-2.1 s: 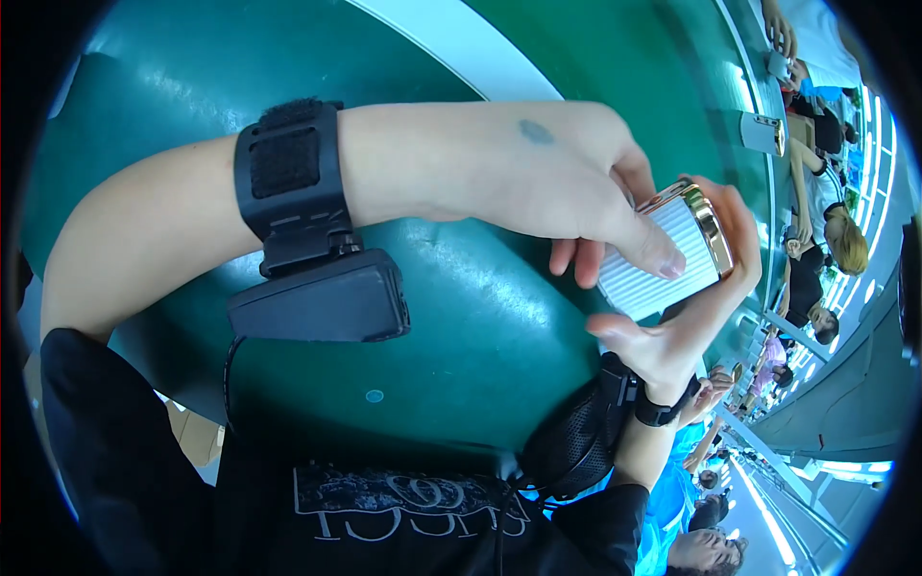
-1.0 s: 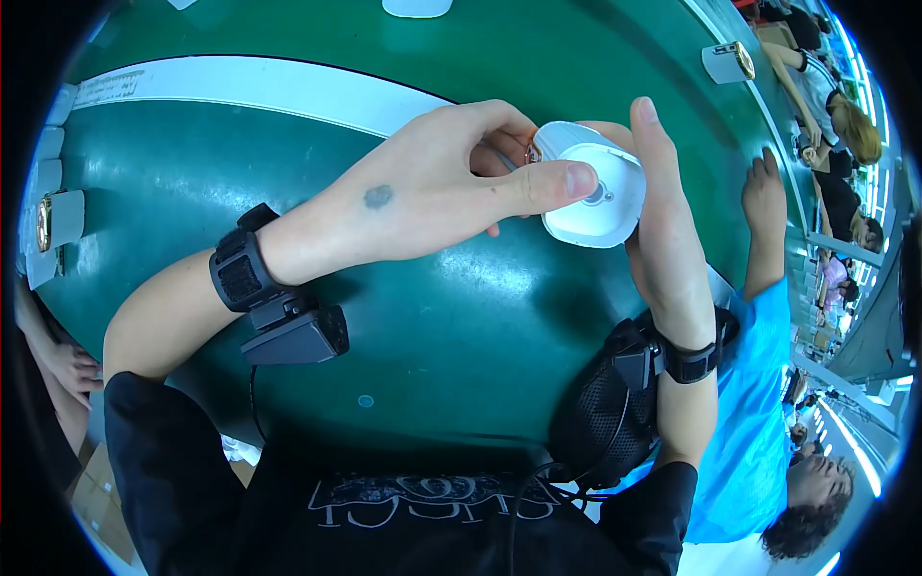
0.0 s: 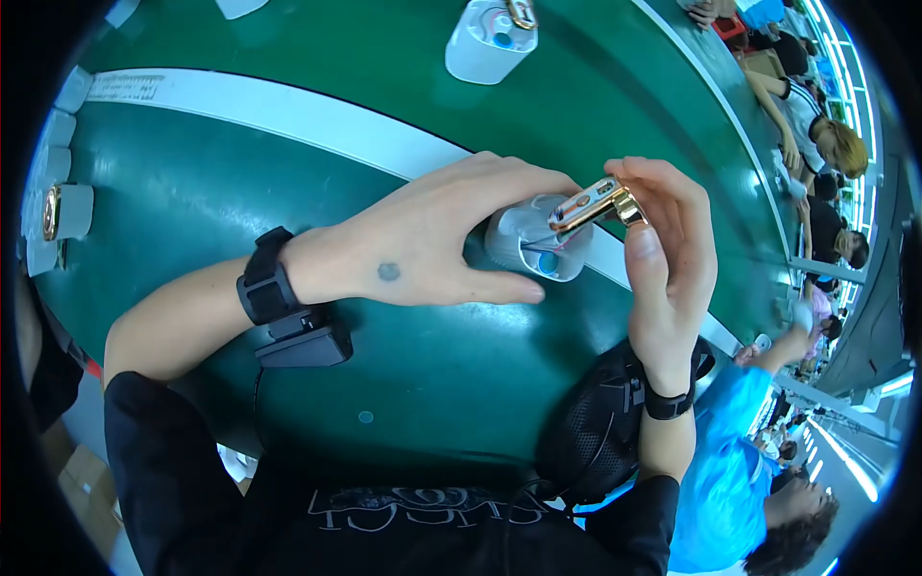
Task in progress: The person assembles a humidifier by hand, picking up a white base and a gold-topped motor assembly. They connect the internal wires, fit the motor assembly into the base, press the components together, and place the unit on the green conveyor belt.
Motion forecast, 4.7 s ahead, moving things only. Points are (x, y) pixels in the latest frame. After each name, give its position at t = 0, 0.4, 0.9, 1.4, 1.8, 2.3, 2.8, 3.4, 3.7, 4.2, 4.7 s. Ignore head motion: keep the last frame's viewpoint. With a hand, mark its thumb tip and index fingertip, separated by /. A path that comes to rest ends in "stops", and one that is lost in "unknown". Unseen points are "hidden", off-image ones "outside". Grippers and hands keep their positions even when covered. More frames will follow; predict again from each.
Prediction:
white ribbed humidifier base: (537, 239) (509, 245) (508, 241) (526, 245) (525, 268) (525, 276) (525, 281) (524, 281) (517, 271) (535, 279) (512, 291)
gold-topped motor assembly: (617, 203) (609, 239) (598, 237) (608, 226) (615, 246) (580, 248) (583, 264) (542, 259) (519, 255) (547, 270) (549, 294)
left hand: (527, 287)/(567, 190) (518, 267)/(537, 232) (523, 271)/(538, 235) (514, 297)/(515, 239) (512, 301)/(539, 230) (510, 308)/(546, 234) (510, 319)/(548, 243) (511, 322)/(528, 266) (515, 292)/(534, 258) (508, 276)/(530, 245) (505, 326)/(531, 258)
right hand: (626, 225)/(631, 171) (601, 214)/(628, 171) (588, 268)/(604, 224) (648, 195)/(580, 179) (589, 269)/(620, 194) (604, 252)/(560, 189) (616, 315)/(580, 201) (566, 305)/(531, 203) (529, 313)/(523, 193) (530, 310)/(547, 236) (536, 338)/(548, 260)

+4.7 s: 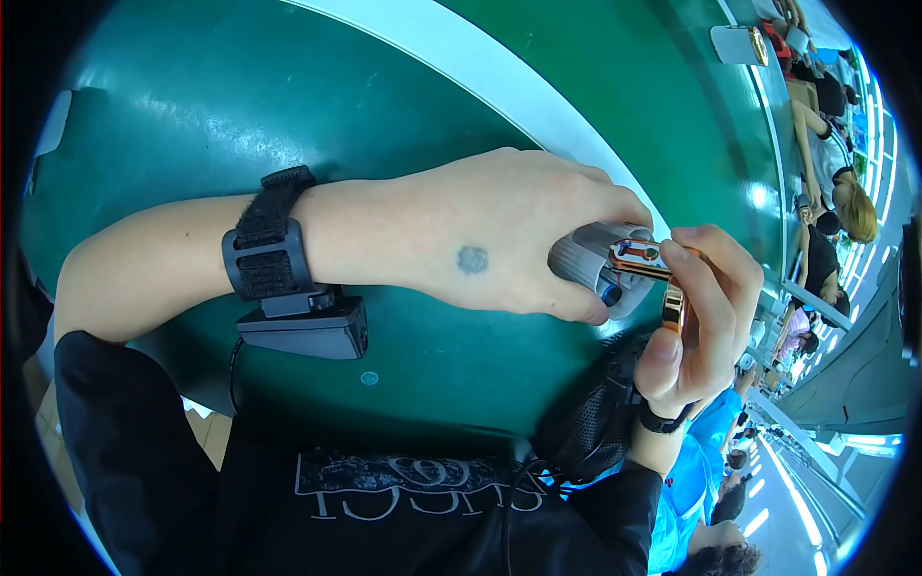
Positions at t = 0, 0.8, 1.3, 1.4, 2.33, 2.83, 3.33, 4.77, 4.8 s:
white ribbed humidifier base: (601, 268) (598, 276) (601, 280) (602, 282) (602, 275) (730, 264) (732, 294) (721, 178) (721, 178)
gold-topped motor assembly: (670, 288) (650, 288) (639, 293) (651, 301) (618, 261) (679, 248) (729, 236) (753, 185) (753, 185)
left hand: (594, 309)/(622, 234) (594, 310)/(628, 258) (570, 313)/(625, 258) (582, 315)/(607, 270) (614, 305)/(604, 259) (630, 128)/(620, 73) unknown
right hand: (652, 336)/(667, 248) (636, 343)/(650, 255) (600, 365)/(638, 264) (620, 368)/(634, 290) (571, 289)/(603, 216) (762, 231)/(709, 193) (769, 231)/(714, 202) (719, 224)/(677, 182) (725, 216)/(676, 181)

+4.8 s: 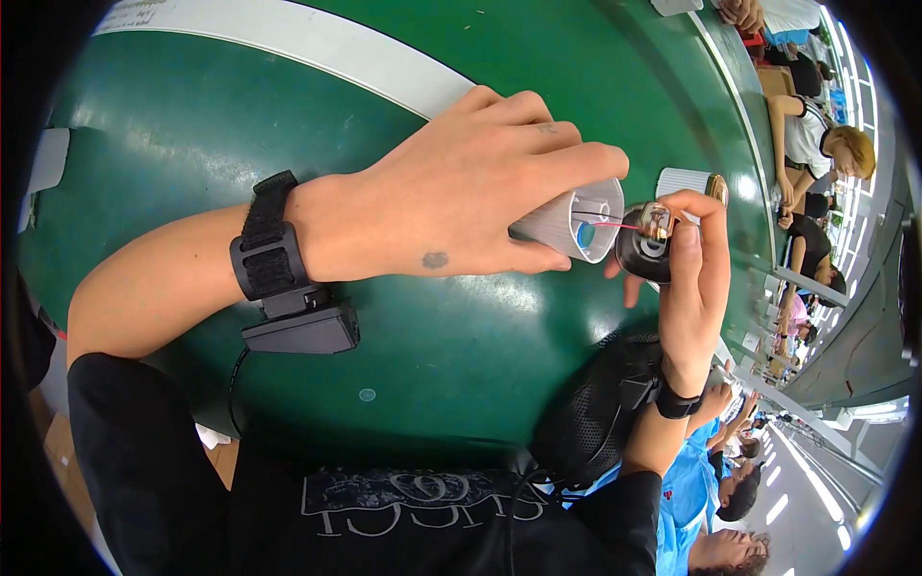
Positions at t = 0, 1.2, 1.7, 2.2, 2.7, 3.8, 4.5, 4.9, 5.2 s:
white ribbed humidifier base: (573, 220) (586, 255) (585, 264) (582, 258) (580, 252) (592, 246) (589, 257) (597, 256) (597, 256)
gold-topped motor assembly: (650, 240) (675, 250) (666, 275) (663, 278) (673, 248) (666, 236) (641, 252) (658, 248) (648, 250)
left hand: (542, 246)/(613, 175) (542, 275)/(614, 202) (548, 286)/(620, 207) (546, 282)/(599, 203) (549, 282)/(608, 198) (545, 268)/(597, 188) (546, 263)/(564, 212) (553, 268)/(567, 216) (554, 269)/(554, 217)
right hand: (688, 225)/(642, 195) (665, 275)/(690, 205) (679, 290)/(664, 215) (694, 318)/(656, 209) (667, 297)/(679, 177) (636, 254)/(657, 181) (596, 260)/(634, 192) (627, 260)/(651, 192) (608, 259)/(638, 196)

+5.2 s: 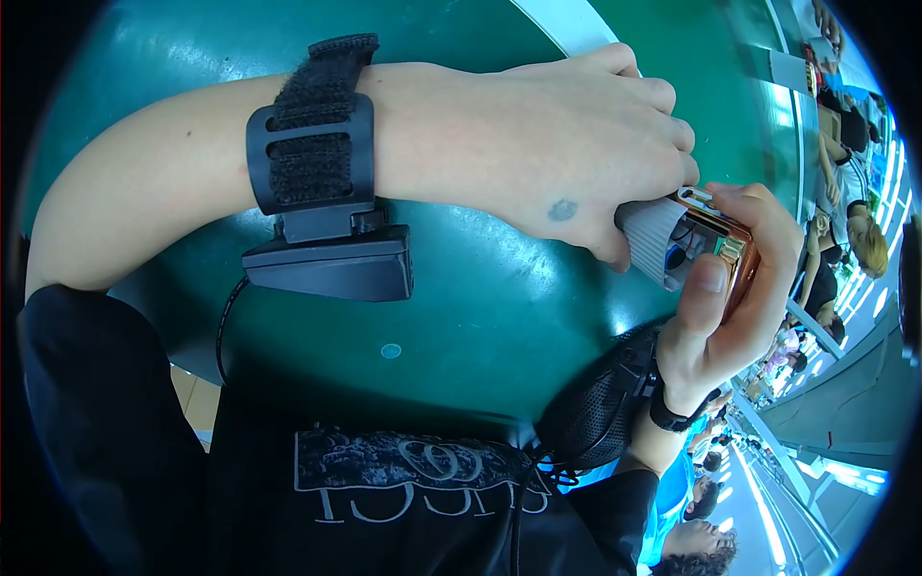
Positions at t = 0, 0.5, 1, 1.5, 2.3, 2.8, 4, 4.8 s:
white ribbed humidifier base: (663, 240) (663, 233) (667, 237) (661, 238) (661, 241) (682, 250) (813, 244) hidden
gold-topped motor assembly: (733, 253) (707, 244) (725, 252) (742, 252) (708, 255) (714, 228) (833, 261) hidden
white ribbed humidifier base: hidden hidden hidden hidden hidden hidden (658, 193) (680, 175)
gold-topped motor assembly: hidden hidden hidden hidden hidden hidden (754, 212) (758, 244)
left hand: (616, 242)/(627, 188) (633, 228)/(618, 177) (622, 233)/(631, 175) (613, 227)/(624, 172) (604, 241)/(588, 186) (692, 279)/(631, 219) (642, 232)/(713, 139) (648, 206)/(721, 136)
right hand: (700, 251)/(730, 195) (659, 240)/(701, 189) (694, 243)/(726, 202) (724, 250)/(745, 211) (659, 238)/(697, 198) (659, 236)/(707, 194) (726, 221)/(776, 161) (782, 253)/(736, 171)

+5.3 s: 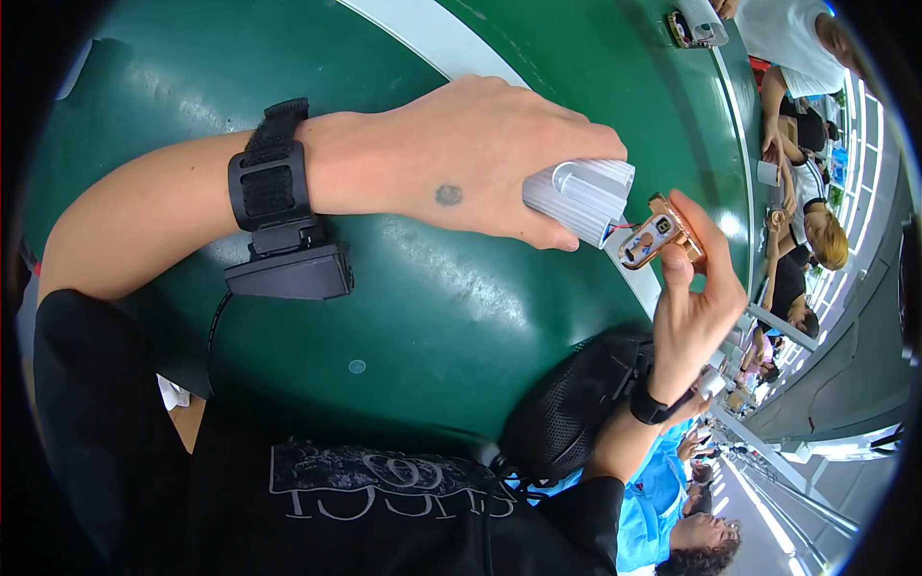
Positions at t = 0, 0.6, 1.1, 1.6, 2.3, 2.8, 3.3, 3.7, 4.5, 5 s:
white ribbed humidifier base: (581, 199) (576, 246) (594, 252) (586, 256) (565, 260) (600, 258) (713, 264) (704, 270) (735, 232) (735, 232)
gold-topped motor assembly: (673, 232) (683, 272) (677, 281) (656, 282) (602, 282) (655, 256) (690, 211) (679, 215) (738, 239) (738, 239)
white ribbed humidifier base: hidden hidden hidden hidden hidden hidden hidden hidden (576, 219) (545, 244)
gold-topped motor assembly: hidden hidden hidden hidden hidden hidden hidden hidden (630, 231) (638, 274)
left hand: (552, 236)/(608, 168) (535, 277)/(581, 206) (558, 279)/(607, 211) (557, 279)/(580, 217) (551, 273)/(531, 216) (575, 256)/(568, 202) unknown
right hand: (659, 238)/(685, 198) (728, 287)/(669, 216) (654, 293)/(677, 232) (621, 277)/(660, 227) (534, 286)/(585, 224) (605, 247)/(618, 207) (728, 211)/(695, 190) (729, 209)/(687, 191) (634, 260)/(653, 204) (646, 277)/(668, 241)

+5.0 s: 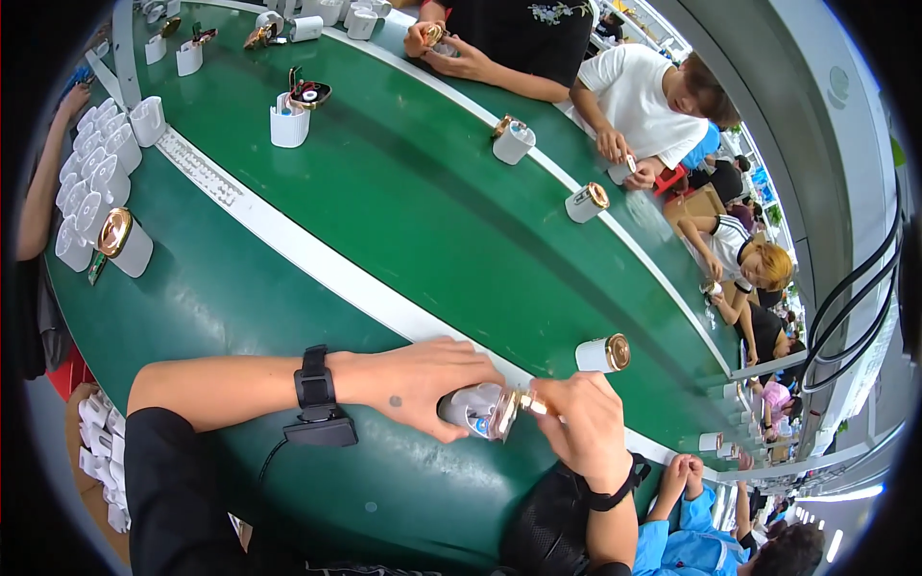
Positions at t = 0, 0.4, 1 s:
white ribbed humidifier base: (475, 410) (486, 372) (488, 383)
gold-topped motor assembly: (533, 406) (548, 380) (551, 377)
left hand: (459, 429)/(495, 384) (467, 395)/(499, 348) (463, 404)/(497, 356)
right hand: (544, 406)/(540, 379) (551, 392)/(556, 370) (542, 398)/(551, 349)

